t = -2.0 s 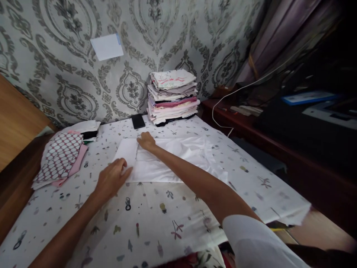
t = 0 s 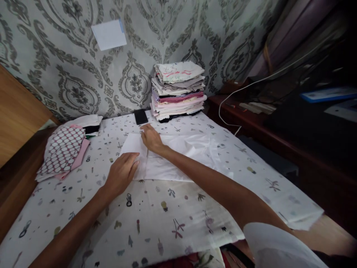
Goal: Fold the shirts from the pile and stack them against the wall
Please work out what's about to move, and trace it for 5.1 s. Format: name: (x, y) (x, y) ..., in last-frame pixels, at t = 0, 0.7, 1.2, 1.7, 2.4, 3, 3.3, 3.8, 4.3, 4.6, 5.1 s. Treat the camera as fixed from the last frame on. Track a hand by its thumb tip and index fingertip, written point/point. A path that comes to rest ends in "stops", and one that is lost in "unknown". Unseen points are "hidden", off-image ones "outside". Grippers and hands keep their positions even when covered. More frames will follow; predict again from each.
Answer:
plain white shirt: (172, 157) (171, 157) (171, 158) (168, 158) (190, 160) (189, 160) (187, 159) (186, 161) (193, 160) (224, 159) (221, 161)
left hand: (139, 163)/(140, 159) (135, 151)/(134, 143) (134, 146)/(134, 138) (125, 151)/(121, 149) (171, 142)/(166, 135) (181, 167)/(183, 157) (184, 173)/(183, 159) (157, 154)/(154, 144) (166, 150)/(161, 146) (219, 138)/(206, 135) (217, 166)/(211, 148)
right hand: (144, 132)/(142, 128) (136, 148)/(136, 139) (136, 147)/(136, 140) (151, 131)/(148, 128) (188, 130)/(176, 134) (178, 143)/(176, 132) (181, 143)/(176, 137) (193, 137)/(191, 133) (181, 144)/(176, 139) (220, 137)/(197, 140) (215, 147)/(213, 134)

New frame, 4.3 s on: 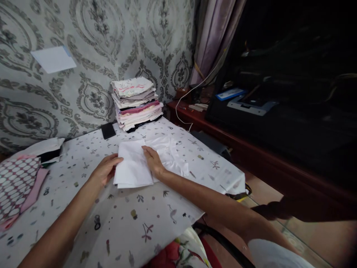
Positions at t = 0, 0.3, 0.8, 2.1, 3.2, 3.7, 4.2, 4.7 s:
plain white shirt: (146, 162) (164, 155) (168, 157) (170, 161) (128, 79) (133, 83) (132, 85) (129, 85)
lattice-patterned shirt: (16, 186) (16, 186) (16, 186) (16, 186) (16, 186) (16, 186) outside outside
left hand: (126, 159)/(125, 156) (161, 139)/(157, 138) (172, 162)/(167, 147) (158, 168)/(155, 163) (111, 79)/(105, 75) (111, 127)/(110, 124) (30, 158)/(29, 157) outside
right hand: (143, 149)/(139, 146) (172, 137)/(156, 143) (171, 146)/(169, 135) (161, 140)/(162, 138) (145, 68)/(148, 72) (122, 89)/(124, 86) (123, 87)/(124, 83) (120, 144)/(113, 145)

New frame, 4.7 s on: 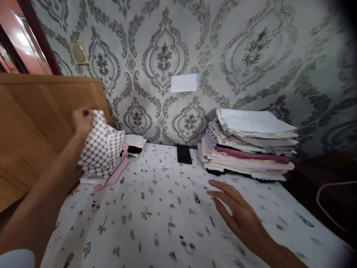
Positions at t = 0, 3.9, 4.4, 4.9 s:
white shirt with black logo: hidden (216, 252) (215, 255) (206, 217)
lattice-patterned shirt: (100, 147) (125, 164) stops
left hand: (91, 112)/(93, 112) (143, 201)/(137, 203) (125, 187)/(124, 176) (120, 144)/(122, 130)
right hand: (215, 201)/(204, 194) outside/(265, 253) unknown

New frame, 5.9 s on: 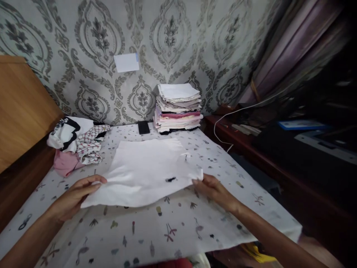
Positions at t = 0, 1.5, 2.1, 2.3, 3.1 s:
white shirt with black logo: (148, 171) (152, 182) (152, 184) stops
left hand: (103, 183)/(104, 181) (120, 143)/(122, 142) (121, 141)/(123, 138) (120, 141)/(123, 139) (117, 150)/(117, 147)
right hand: (192, 179)/(193, 185) (176, 133)/(173, 128) (170, 132)/(165, 131) (171, 131)/(165, 130) (184, 147)/(185, 149)

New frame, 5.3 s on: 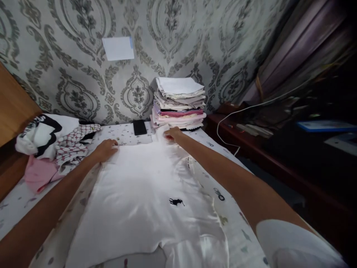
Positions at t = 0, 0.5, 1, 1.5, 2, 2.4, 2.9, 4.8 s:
white shirt with black logo: (148, 199) (146, 199) (145, 208) (145, 208) (145, 208) (150, 208) (153, 205) (143, 190)
left hand: (116, 149)/(118, 146) (108, 154)/(108, 155) (103, 173)/(108, 174) (99, 177)/(106, 177) (103, 180)/(106, 179) (166, 181)/(169, 173) (162, 175)/(162, 161) (92, 207)/(97, 207)
right hand: (163, 125)/(164, 126) (174, 133)/(178, 136) (187, 181)/(185, 181) (197, 195)/(189, 199) (192, 158)/(188, 152) (188, 155)/(184, 154) (184, 152)/(179, 147) (190, 181)/(189, 189)

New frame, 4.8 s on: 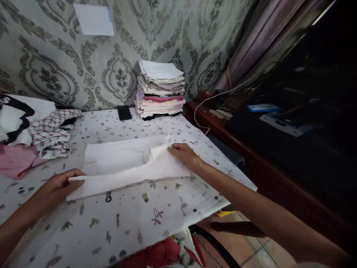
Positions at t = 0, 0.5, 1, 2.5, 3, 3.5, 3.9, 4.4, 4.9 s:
white shirt with black logo: (131, 164) (132, 163) (135, 162) (139, 162) (136, 163) (135, 161) (134, 160) (135, 160) (139, 161)
left hand: (84, 180)/(89, 181) (86, 172)/(84, 171) unknown
right hand: (170, 152)/(169, 158) (174, 148)/(171, 148) (187, 175)/(185, 158) (196, 167)/(189, 166) (149, 160)/(147, 148) (147, 163)/(147, 148) (149, 162)/(147, 149) (148, 161)/(147, 149) (169, 148)/(168, 143)

